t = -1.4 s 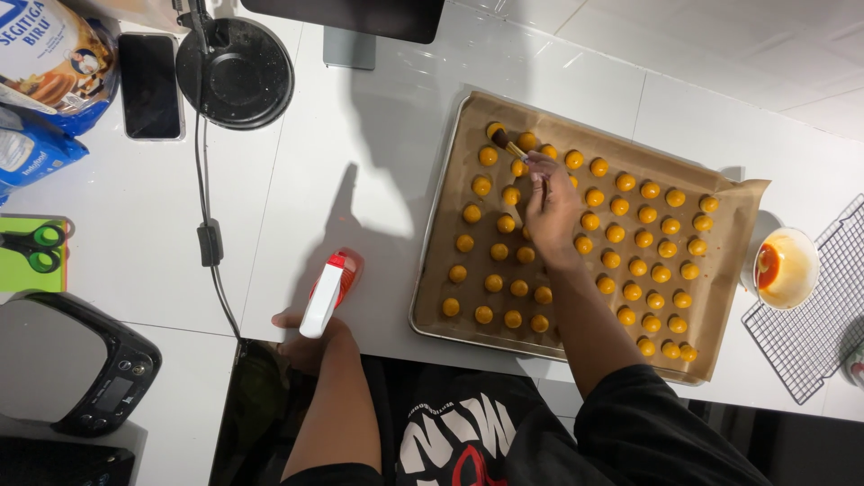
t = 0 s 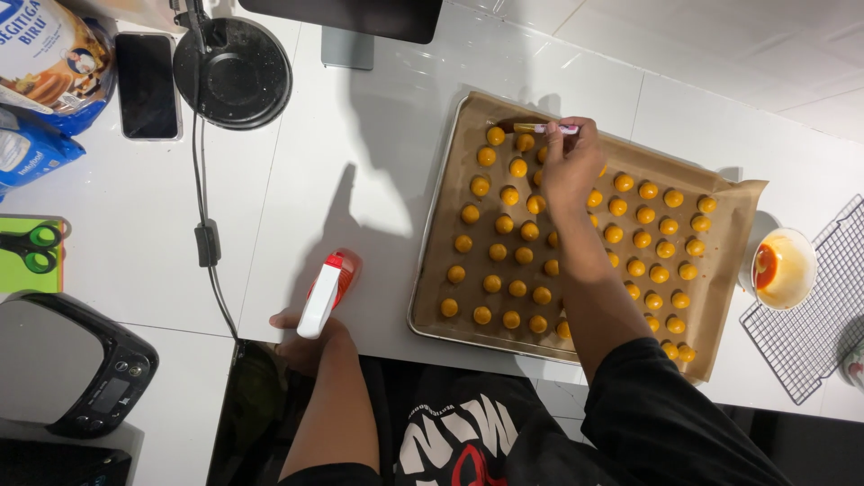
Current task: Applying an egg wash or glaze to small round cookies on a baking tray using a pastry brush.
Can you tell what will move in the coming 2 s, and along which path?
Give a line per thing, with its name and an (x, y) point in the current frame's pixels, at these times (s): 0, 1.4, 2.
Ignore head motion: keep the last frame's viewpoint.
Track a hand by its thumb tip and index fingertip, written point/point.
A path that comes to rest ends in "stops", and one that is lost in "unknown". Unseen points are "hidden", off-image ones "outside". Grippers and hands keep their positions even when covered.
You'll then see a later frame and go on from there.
small pastry brush: (541, 128) (534, 126) (519, 123)
right hand: (553, 129)/(561, 126) (536, 124)/(550, 130) (528, 129)/(535, 125)

